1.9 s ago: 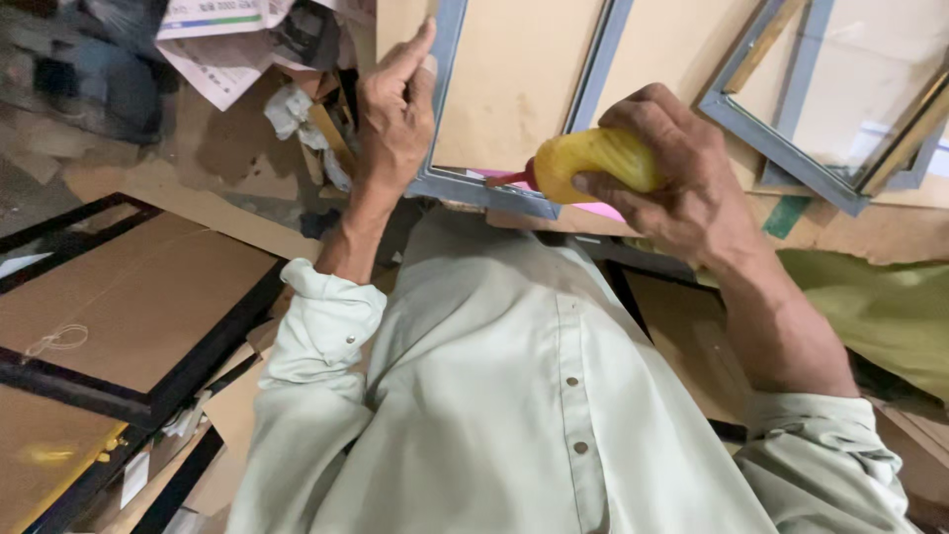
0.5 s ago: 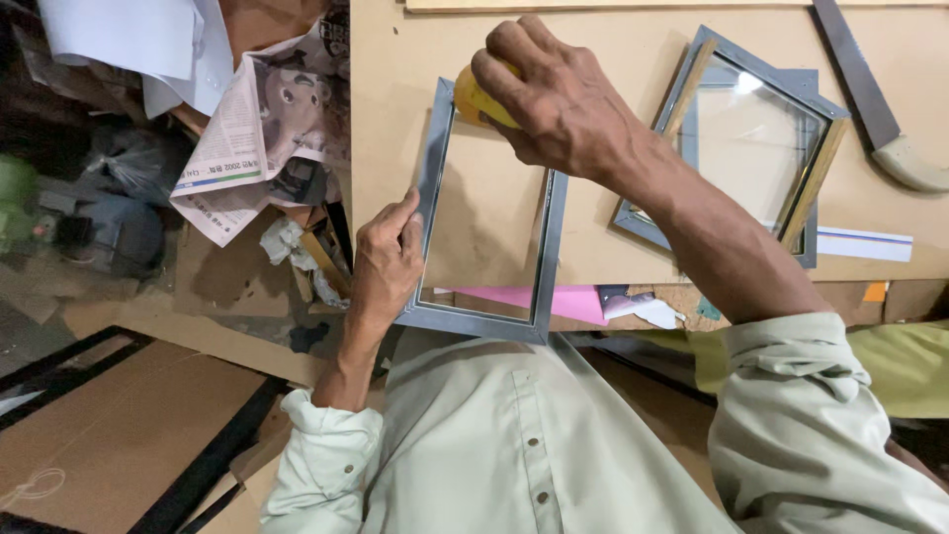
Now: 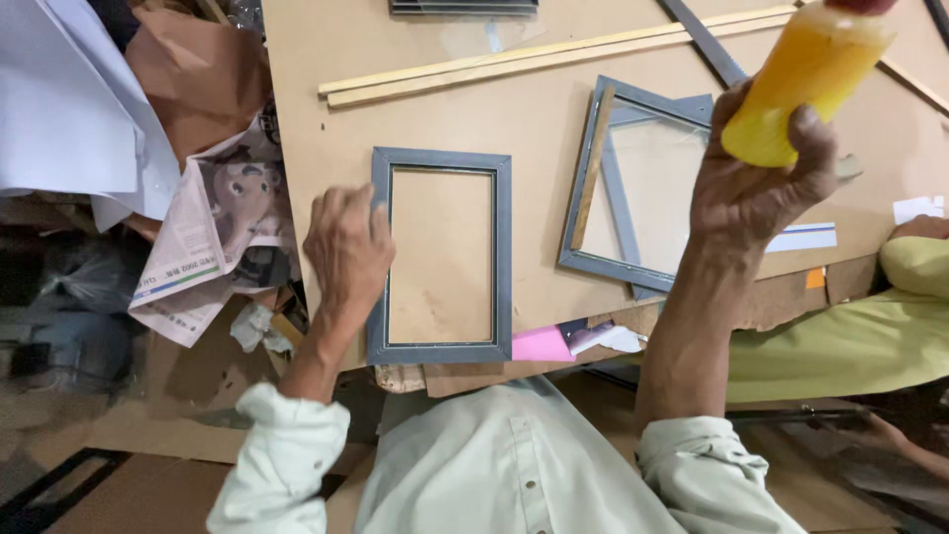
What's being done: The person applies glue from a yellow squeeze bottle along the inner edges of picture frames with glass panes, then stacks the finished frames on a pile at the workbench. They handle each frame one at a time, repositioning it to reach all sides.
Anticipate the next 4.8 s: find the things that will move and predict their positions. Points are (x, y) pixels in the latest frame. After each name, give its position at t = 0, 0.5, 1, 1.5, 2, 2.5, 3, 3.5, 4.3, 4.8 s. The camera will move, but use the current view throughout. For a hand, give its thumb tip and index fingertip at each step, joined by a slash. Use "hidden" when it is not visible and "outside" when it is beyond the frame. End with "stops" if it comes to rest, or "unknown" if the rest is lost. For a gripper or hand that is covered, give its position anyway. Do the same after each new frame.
yellow squeeze glue bottle with red nozzle: (801, 83) outside outside stops
grey picture frame: (440, 255) (440, 255) (440, 255) (457, 241) (461, 238) (460, 242) (441, 249) (455, 233) (659, 198) (723, 166)
clear glass pane: hidden outside (612, 82) (446, 251) (451, 247) (452, 249) (442, 251) (467, 235) (678, 197) (744, 164)
left hand: (380, 205)/(369, 184) (436, 10)/outside (474, 226)/(471, 174) (382, 247)/(378, 209) (409, 244)/(398, 209) (411, 252)/(399, 214) (402, 257)/(371, 221) (417, 250)/(384, 214) (624, 184)/(606, 149) (691, 161)/(665, 121)
right hand: (811, 108)/(818, 62) (606, 3)/outside (740, 88)/(715, 51) (516, 275)/(527, 243) (499, 269)/(511, 244) (483, 280)/(504, 250) (496, 292)/(520, 270) (526, 304)/(556, 276) (704, 247)/(730, 231) (763, 217)/(791, 197)

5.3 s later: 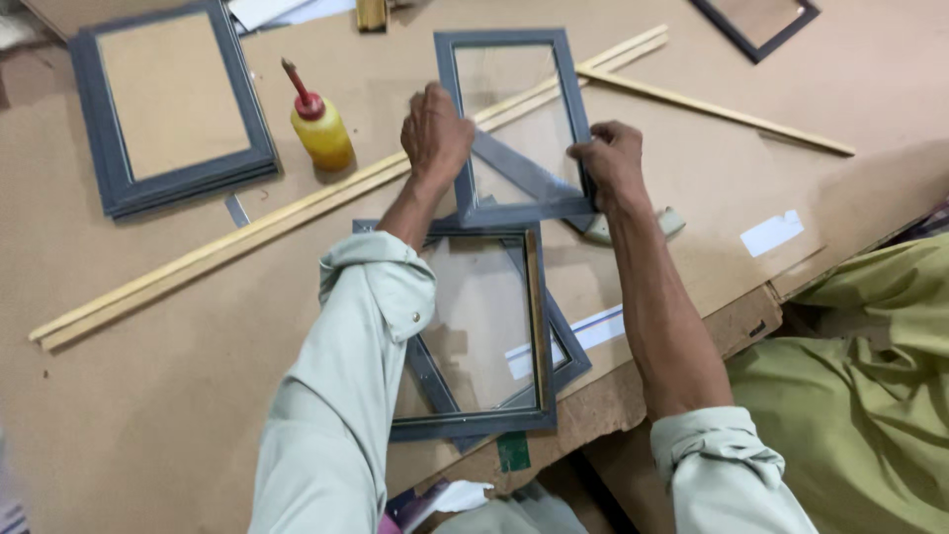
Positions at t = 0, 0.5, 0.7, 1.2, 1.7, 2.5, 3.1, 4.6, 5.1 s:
grey picture frame: (515, 128) (516, 226) (498, 296) (492, 324) (450, 318) (436, 329) stops
grey picture frame: (175, 101) (175, 101) (175, 101) hidden hidden (169, 98) (109, 166) (154, 472) (141, 478)
clear glass pane: (515, 128) (517, 225) (499, 294) (494, 320) (452, 314) stops
clear glass pane: hidden hidden hidden hidden hidden hidden hidden (272, 421) (278, 448)
brown backing board: (175, 98) hidden hidden hidden hidden (195, 94) (152, 150) (164, 18) hidden
left hand: (461, 114)/(445, 94) (460, 205)/(434, 176) (447, 302)/(417, 264) (459, 411)/(421, 367) (448, 423)/(438, 398) (155, 146)/(129, 138) (110, 204)/(109, 208) outside/(187, 515) outside/(184, 522)
right hand: (568, 144)/(582, 125) (571, 249)/(584, 229) (556, 343)/(581, 318) (560, 322)/(567, 280) (494, 267)/(489, 215) (587, 309)/(594, 270) (241, 324)/(236, 279) (149, 26)/(168, 10) unknown

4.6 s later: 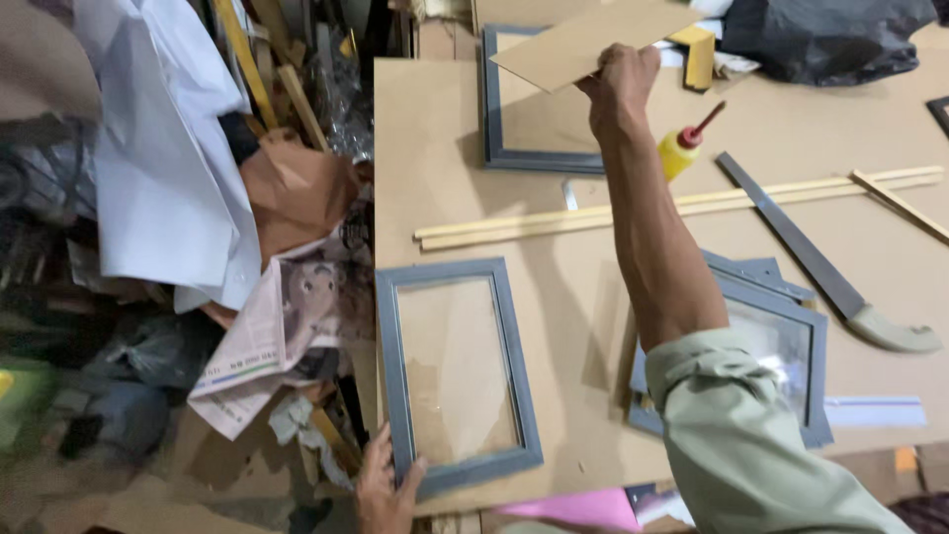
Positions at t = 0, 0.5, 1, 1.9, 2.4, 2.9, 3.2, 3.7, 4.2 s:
yellow squeeze glue bottle with red nozzle: (675, 154) (675, 154) (675, 154) (675, 154) (675, 154) (647, 211) (569, 312) (519, 336) (511, 349)
grey picture frame: (457, 374) (463, 385) (456, 375) (499, 427) (471, 422) (480, 429) (467, 443) (458, 444) (455, 442)
clear glass pane: (457, 374) (463, 400) (469, 368) (526, 230) (557, 154) hidden hidden hidden hidden
left hand: (420, 450)/(394, 423) (422, 450)/(400, 428) (439, 443)/(422, 397) outside (398, 473)/(404, 455) (428, 466)/(428, 443) (423, 462)/(413, 418) (421, 461)/(425, 424) (423, 462)/(434, 449)

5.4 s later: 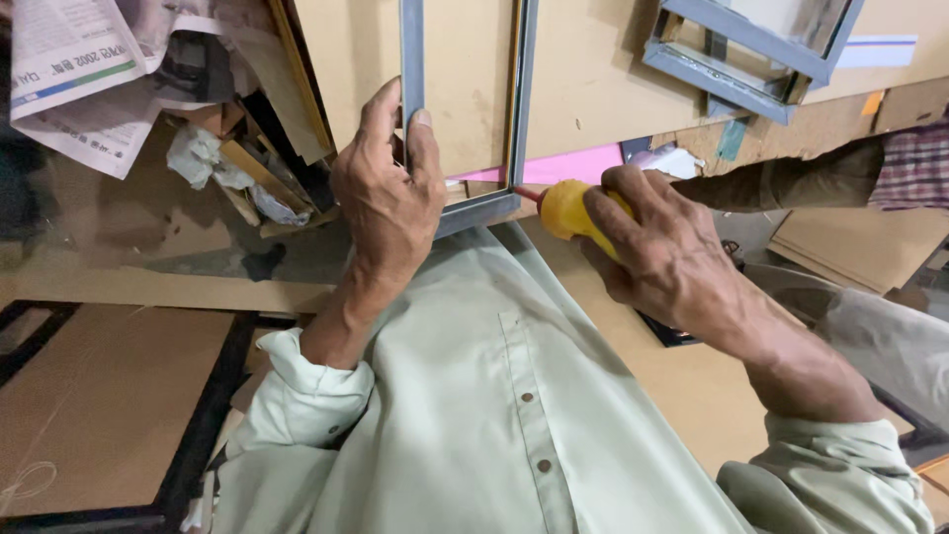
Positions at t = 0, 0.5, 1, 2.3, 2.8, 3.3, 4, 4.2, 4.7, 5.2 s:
yellow squeeze glue bottle with red nozzle: (584, 212) (508, 175) (496, 83) outside (589, 233) (738, 223) outside outside outside hidden
grey picture frame: (463, 82) (446, 86) (445, 64) (460, 57) (492, 89) (465, 78) (457, 28) stops
left hand: (418, 115)/(402, 82) (375, 100)/(373, 73) (358, 101)/(355, 79) (378, 110)/(375, 86) (415, 122)/(413, 96) (380, 106)/(376, 87) outside outside outside (596, 7)/outside
right hand: (583, 244)/(585, 193) (510, 198)/(504, 149) (487, 105)/(484, 38) (606, 6)/outside (588, 274)/(591, 229) (731, 240)/(744, 189) outside outside outside outside

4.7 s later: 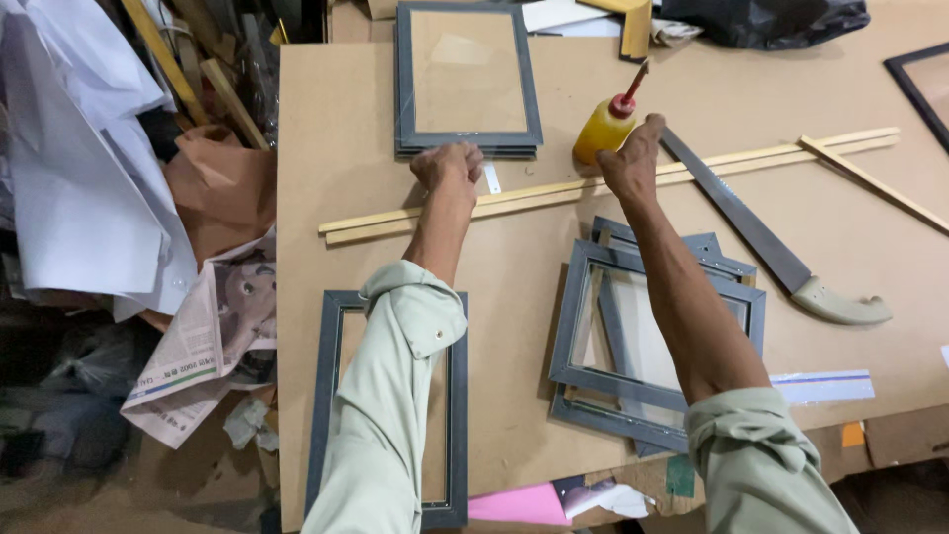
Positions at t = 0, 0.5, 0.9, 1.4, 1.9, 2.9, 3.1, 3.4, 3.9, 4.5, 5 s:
grey picture frame: (389, 409) (389, 409) (403, 391) (408, 388) (404, 390) (657, 322) (667, 329) stops
grey picture frame: (467, 74) (467, 74) (467, 74) (467, 74) (467, 74) (467, 74) (467, 74) (467, 74) (458, 74) (450, 66) (453, 81)
clear glass pane: (463, 92) (525, 354) (396, 402) (402, 397) (406, 389) (654, 321) (664, 328) (656, 331) stops
brown backing board: (467, 71) (467, 71) (467, 71) (467, 71) (467, 71) (467, 71) (467, 71) (467, 71) (458, 71) (452, 37) (485, 41)
left hand: (469, 132)/(461, 138) (497, 393)/(494, 369) (330, 380)/(327, 341) (372, 384)/(361, 343) (372, 384)/(346, 347) (598, 291)/(583, 267) (552, 234)/(529, 217) (416, 109)/(384, 101) (403, 109)/(386, 91) (420, 90)/(407, 89) (420, 107)/(429, 128)
right hand: (598, 140)/(645, 107) (541, 281)/(577, 242) (463, 411)/(481, 366) (445, 419)/(461, 374) (476, 414)/(515, 386) (695, 353)/(718, 334) (696, 274)/(727, 242) (605, 168)/(643, 129) (486, 126)/(514, 122) (446, 106)/(431, 103) (498, 89)/(519, 76)

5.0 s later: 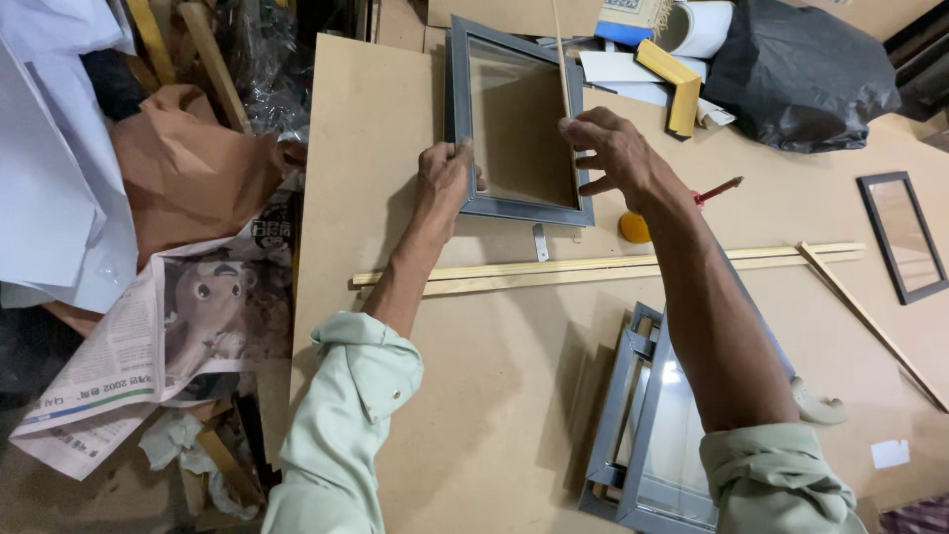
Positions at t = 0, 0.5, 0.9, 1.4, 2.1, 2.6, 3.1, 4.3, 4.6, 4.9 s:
yellow squeeze glue bottle with red nozzle: (638, 225) (638, 225) (638, 225) (638, 225) (638, 225) hidden hidden (658, 198) (641, 359) (519, 425)
grey picture frame: (519, 122) (515, 126) (517, 128) (458, 324) (442, 486) (420, 453) (383, 456) (396, 469) (414, 503) (414, 516)
clear glass pane: (516, 122) (515, 126) (518, 128) (463, 328) (448, 506) (500, 528) (469, 472) hidden hidden hidden
brown backing board: (565, 89) (576, 13) outside hidden hidden hidden hidden hidden hidden hidden
left hand: (472, 137)/(473, 159) (472, 164)/(440, 134) (471, 162)/(459, 142) (372, 425)/(360, 374) outside outside/(322, 515) outside/(274, 515) outside/(285, 505) outside/(304, 510) outside/(307, 507)
right hand: (568, 144)/(582, 128) outside (582, 8)/outside (542, 418)/(547, 360) outside/(488, 434) (453, 532)/(460, 471) (476, 454)/(515, 408) (635, 181)/(691, 187) (606, 393)/(630, 328) (507, 460)/(536, 406)

